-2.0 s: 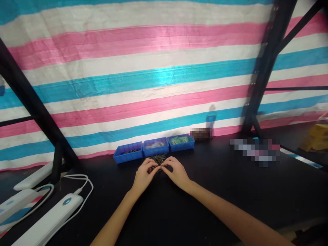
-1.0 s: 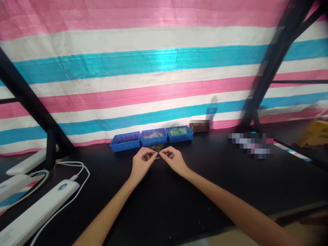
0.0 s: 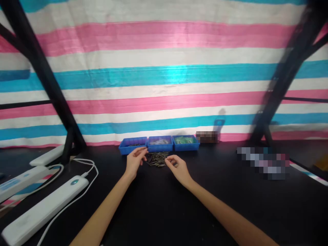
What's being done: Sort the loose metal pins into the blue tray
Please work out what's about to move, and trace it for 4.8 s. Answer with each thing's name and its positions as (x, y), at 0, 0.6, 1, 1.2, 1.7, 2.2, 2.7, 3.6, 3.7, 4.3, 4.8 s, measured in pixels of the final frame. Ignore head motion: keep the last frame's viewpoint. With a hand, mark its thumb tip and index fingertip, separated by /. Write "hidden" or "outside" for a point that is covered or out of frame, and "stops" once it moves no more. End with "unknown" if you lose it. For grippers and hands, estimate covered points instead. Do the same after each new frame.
small metal pin: hidden hidden hidden hidden hidden (155, 164) (162, 164) (164, 162) stops
left hand: (147, 150)/(147, 149) (138, 149)/(136, 142) (146, 158)/(146, 154) (149, 168)/(148, 164) (150, 164)/(150, 161) (152, 161)/(151, 163) (162, 162)/(162, 163) (165, 162)/(165, 162) (166, 162)/(165, 161) (163, 159)/(162, 160) (164, 160)/(163, 160)
right hand: (167, 161)/(166, 162) (164, 164)/(164, 163) (165, 164)/(164, 164) (165, 165)/(163, 165) (164, 165)/(162, 165) (164, 167)/(162, 167) (162, 167)/(164, 169) (164, 165)/(164, 167) (165, 165)/(164, 166) (165, 162)/(165, 163) (165, 162)/(165, 162)

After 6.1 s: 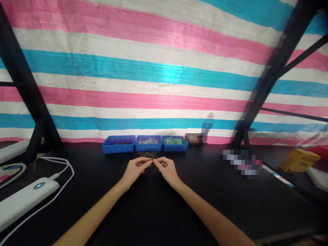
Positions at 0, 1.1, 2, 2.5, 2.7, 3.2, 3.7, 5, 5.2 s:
small metal pin: (153, 161) (130, 147) hidden hidden hidden hidden hidden hidden hidden
left hand: (152, 162)/(151, 161) (130, 148)/(132, 146) (147, 170)/(146, 171) (146, 170)/(147, 170) (146, 169)/(147, 170) (146, 169)/(146, 169) (147, 167)/(149, 165) (148, 168)/(150, 168) (148, 168)/(149, 168)
right hand: (155, 161)/(154, 163) (153, 163)/(152, 166) (152, 169)/(150, 167) stops

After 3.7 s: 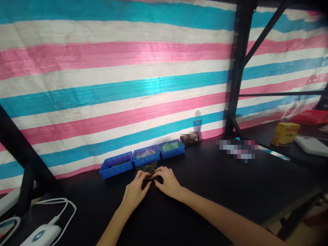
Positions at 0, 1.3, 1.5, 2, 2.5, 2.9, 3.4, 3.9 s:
right hand: (156, 181)/(153, 178) (156, 182)/(153, 180) (156, 182)/(153, 180) (155, 183)/(153, 180) (154, 181)/(153, 181) (154, 175)/(154, 178) (155, 173)/(155, 174) (154, 176)/(153, 176)

